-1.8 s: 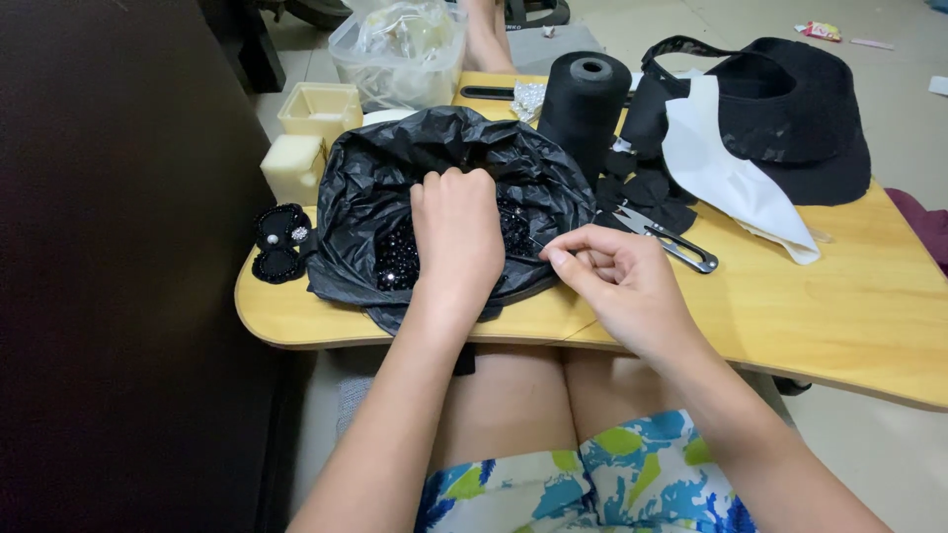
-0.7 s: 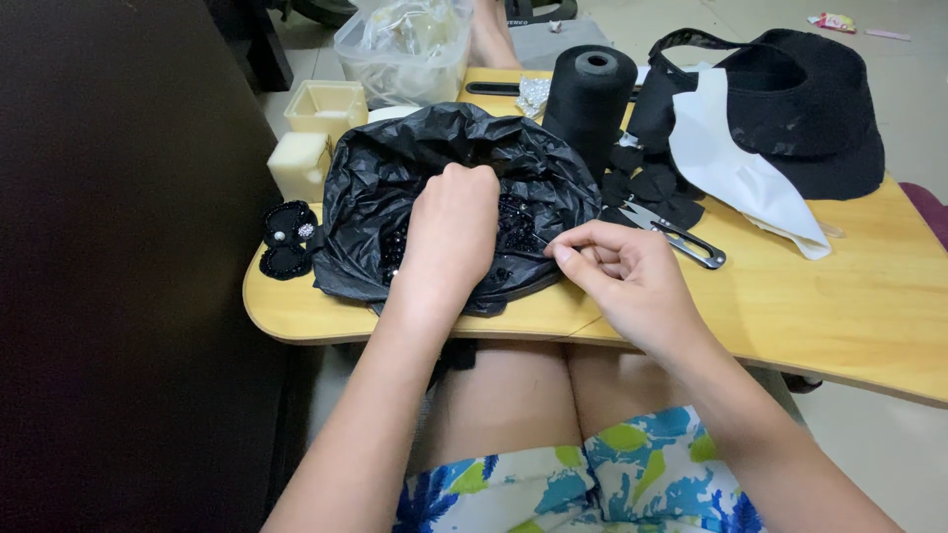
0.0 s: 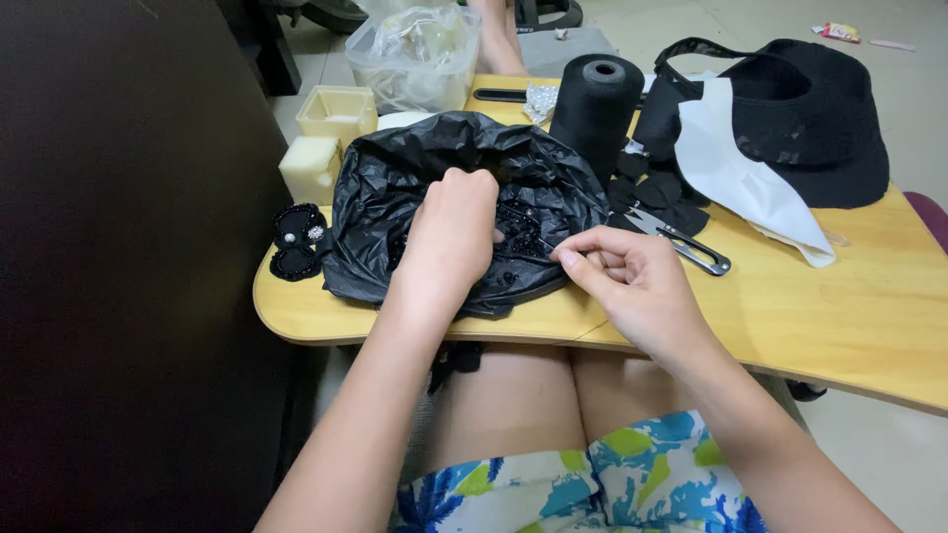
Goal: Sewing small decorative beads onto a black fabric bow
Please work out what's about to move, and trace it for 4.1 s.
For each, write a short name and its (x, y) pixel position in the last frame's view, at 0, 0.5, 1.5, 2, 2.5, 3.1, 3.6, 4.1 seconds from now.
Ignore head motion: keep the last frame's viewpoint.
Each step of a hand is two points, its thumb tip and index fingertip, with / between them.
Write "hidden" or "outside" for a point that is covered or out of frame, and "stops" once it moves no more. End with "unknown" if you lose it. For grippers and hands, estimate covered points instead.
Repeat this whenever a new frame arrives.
sewing needle with black thread: (547, 246) (546, 245) (551, 241) (519, 241) (527, 229) (519, 229) (536, 231) (527, 241)
pinch of small black beads: hidden hidden hidden (477, 199) (523, 218) (517, 220) (540, 225) (528, 236)
left hand: (489, 233)/(477, 214) (486, 234)/(479, 208) (473, 197)/(474, 213) (461, 192)/(457, 199) (505, 215)/(466, 196) (510, 222)/(479, 195) (522, 229)/(491, 199) (499, 203)/(504, 193)
right hand: (562, 254)/(549, 253) (560, 254)/(547, 250) (567, 252)/(553, 249) (533, 255)/(523, 253) (542, 246)/(527, 235) (534, 249)/(522, 235) (548, 240)/(533, 234) (535, 247)/(521, 244)

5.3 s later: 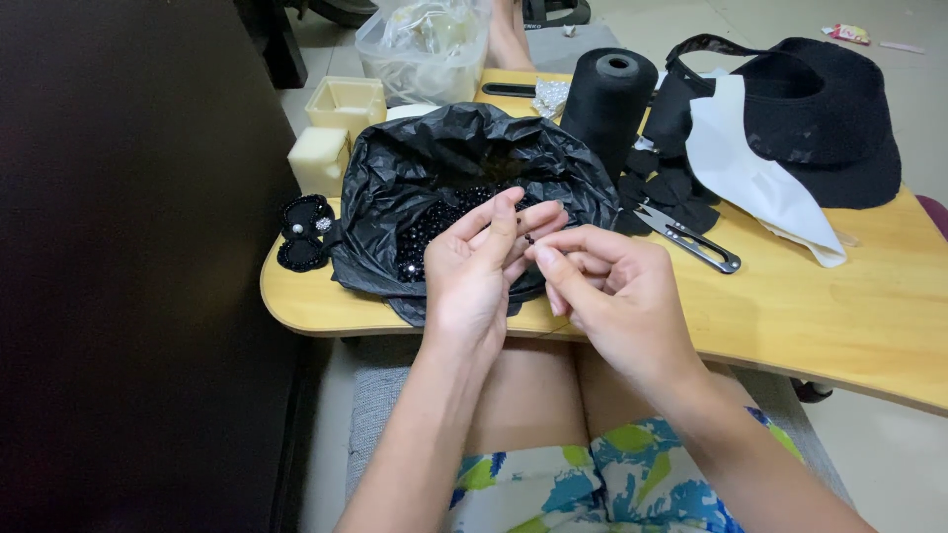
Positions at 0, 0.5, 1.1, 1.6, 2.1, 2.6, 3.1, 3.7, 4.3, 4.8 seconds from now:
sewing needle with black thread: (529, 241) (531, 236) (569, 212) (577, 213) (575, 214) (575, 215) (575, 213) (533, 235) (546, 229) (569, 227)
small black bead: hidden hidden hidden hidden hidden hidden hidden (526, 210) (543, 221) hidden
left hand: (503, 197)/(518, 192) (506, 198)/(518, 189) (477, 203)/(469, 186) (494, 237)/(487, 213) (486, 228)/(494, 200) (486, 233)/(500, 210) (487, 187)/(494, 185) (521, 212)/(501, 204) (537, 226)/(516, 207) (570, 255)/(541, 216)
right hand: (541, 251)/(526, 247) (545, 249)/(529, 246) (580, 226)/(563, 218) (586, 227)/(574, 224) (584, 228)/(570, 225) (584, 228)/(570, 225) (583, 231)/(569, 226) (554, 244)/(542, 245) (554, 244)/(545, 243) (582, 223)/(561, 228)

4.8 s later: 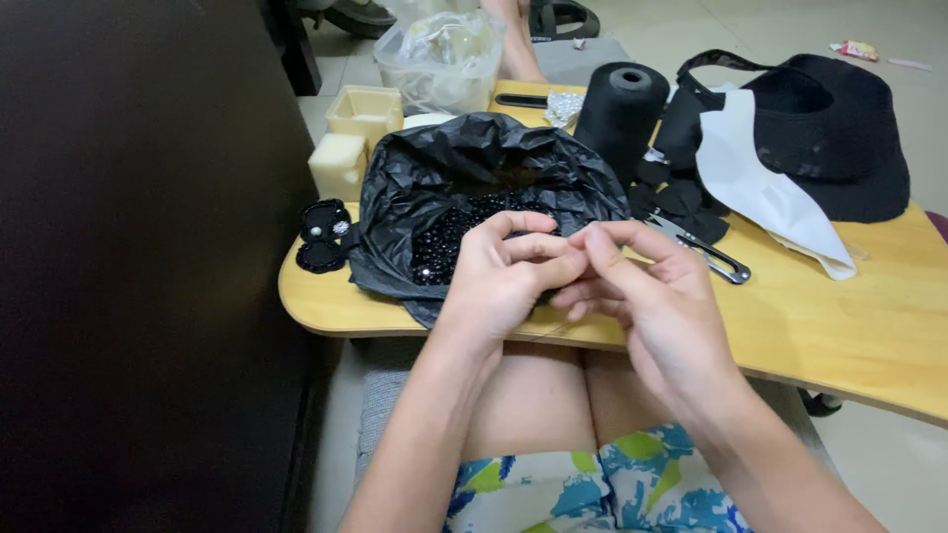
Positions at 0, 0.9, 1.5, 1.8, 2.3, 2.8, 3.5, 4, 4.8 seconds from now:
black fabric bow with rhinestone: hidden (530, 337) (562, 354) (549, 349) (551, 346) (575, 318) (570, 326) (563, 327) (404, 289)
sewing needle with black thread: (584, 237) (761, 152) (670, 208) (628, 235) (562, 276) (571, 261) (568, 263) (556, 259) (644, 227)
left hand: (585, 264)/(555, 225) (528, 266)/(520, 237) (569, 299)/(570, 256) (552, 292)/(551, 263) (543, 307)/(547, 300) (551, 284)/(558, 268) (552, 276)/(554, 280) (546, 274)/(549, 281) (383, 247)/(399, 239)
right hand: (597, 233)/(576, 238) (771, 149)/(747, 171) (549, 250)/(534, 212) (544, 249)/(556, 300) (574, 267)/(569, 281) (588, 260)/(579, 263) (584, 264)/(578, 269) (573, 266)/(564, 270) (659, 236)/(652, 241)

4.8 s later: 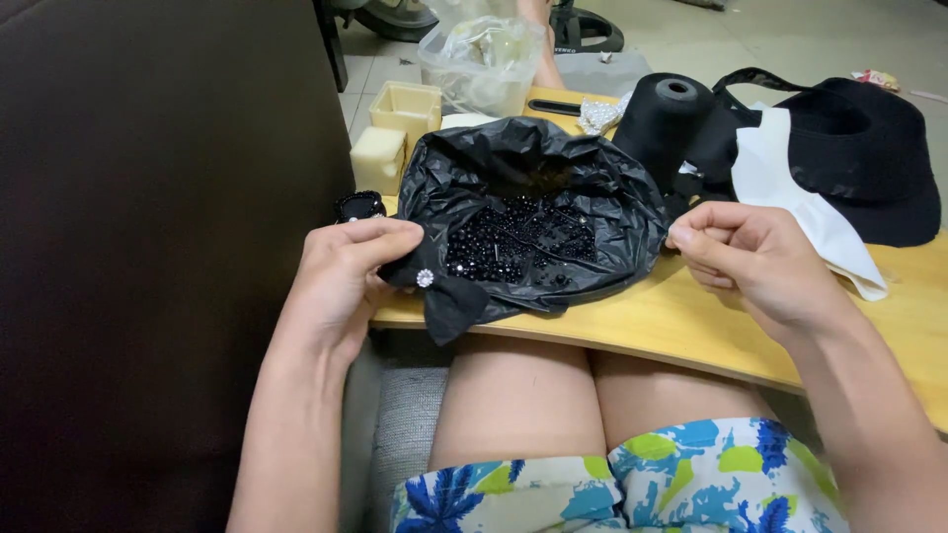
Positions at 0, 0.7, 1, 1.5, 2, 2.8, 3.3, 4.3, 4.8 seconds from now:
black fabric bow with rhinestone: (428, 281) (456, 311) (479, 318) (453, 309) (420, 300) (519, 282) stops
sewing needle with black thread: (668, 231) hidden hidden hidden (617, 215) (565, 229) (527, 239) (525, 243) (522, 245)
left hand: (412, 237)/(427, 231) (457, 266)/(459, 263) (474, 272)/(484, 268) (448, 268)/(456, 263) (412, 257)/(418, 249) (492, 241)/(494, 234) (505, 248)/(505, 235) stops
right hand: (684, 240)/(676, 245) (609, 231)/(602, 225) (494, 239)/(462, 238) (564, 228)/(555, 241) (624, 204)/(617, 223) (590, 227)/(574, 236) (553, 260)/(533, 260) (542, 258)/(525, 266) (541, 268)/(519, 269)

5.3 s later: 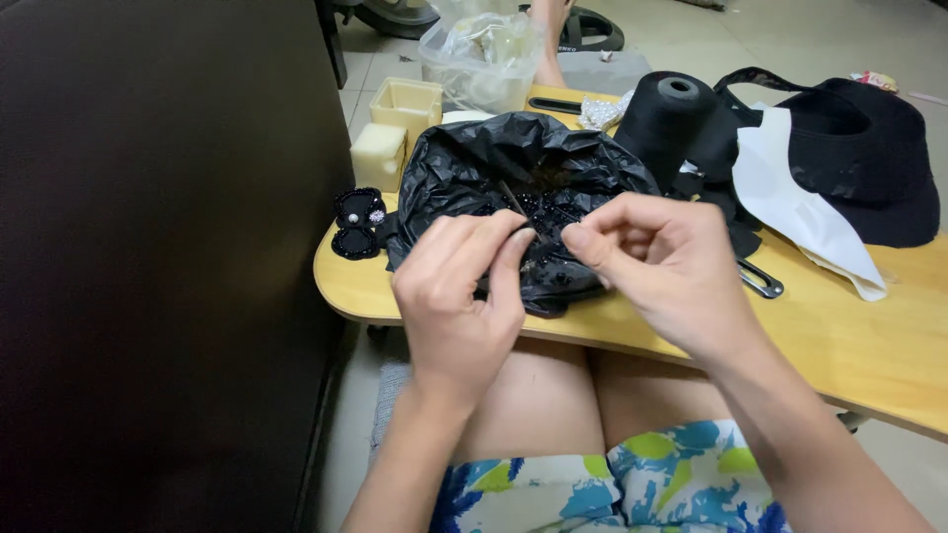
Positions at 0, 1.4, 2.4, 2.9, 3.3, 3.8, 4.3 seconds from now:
black fabric bow with rhinestone: (529, 269) (517, 323) (518, 331) (526, 322) stops
sewing needle with black thread: (512, 200) (496, 253) (495, 250) (534, 260) stops
left hand: (517, 237)/(524, 222) (509, 271)/(515, 260) (506, 280)/(519, 273) (518, 268)/(535, 261) (519, 266)/(532, 257) (523, 270)/(536, 260) (526, 270)/(538, 260)
right hand: (575, 241)/(574, 252) (760, 183)/(747, 191) (726, 163)/(716, 190) (577, 253)/(569, 249) (568, 260)/(564, 264) stops

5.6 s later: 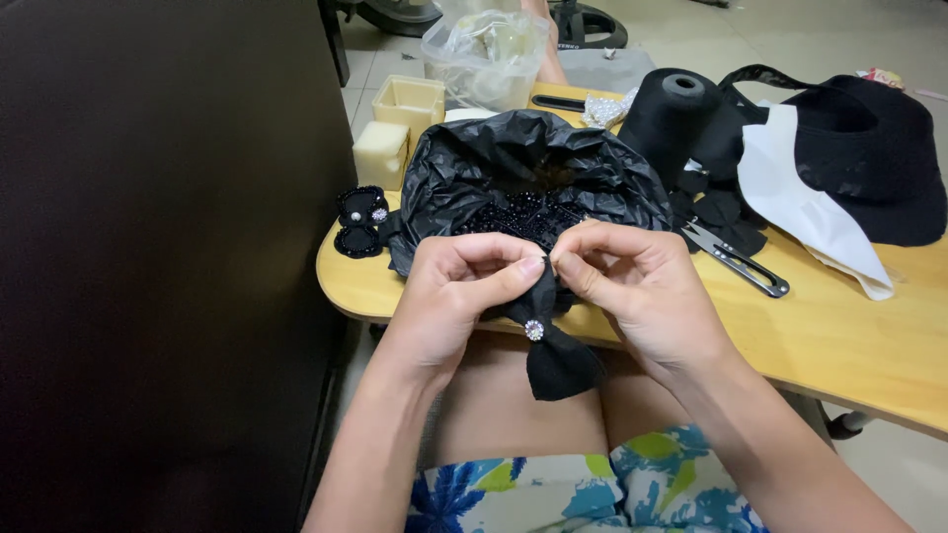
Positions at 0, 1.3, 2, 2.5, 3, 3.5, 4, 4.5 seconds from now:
black fabric bow with rhinestone: (538, 330) (547, 325) (548, 320) (463, 292) (474, 312) (519, 301) (550, 297) (562, 292)
sewing needle with black thread: (548, 261) (545, 253) (549, 250) (753, 152) (760, 151) (668, 185) (574, 220) (588, 214)
left hand: (532, 272)/(546, 258) (538, 269)/(540, 255) (535, 266)/(543, 258) (442, 244)/(447, 241) (468, 265)/(473, 258) (507, 257)/(513, 242) (540, 282)/(532, 245) (539, 244)/(545, 240)
right hand: (558, 268)/(554, 269) (554, 261)/(549, 242) (554, 253)/(554, 244) (736, 167)/(745, 156) (744, 170)/(744, 161) (646, 199)/(626, 187) (574, 238)/(559, 244) (593, 233)/(577, 235)

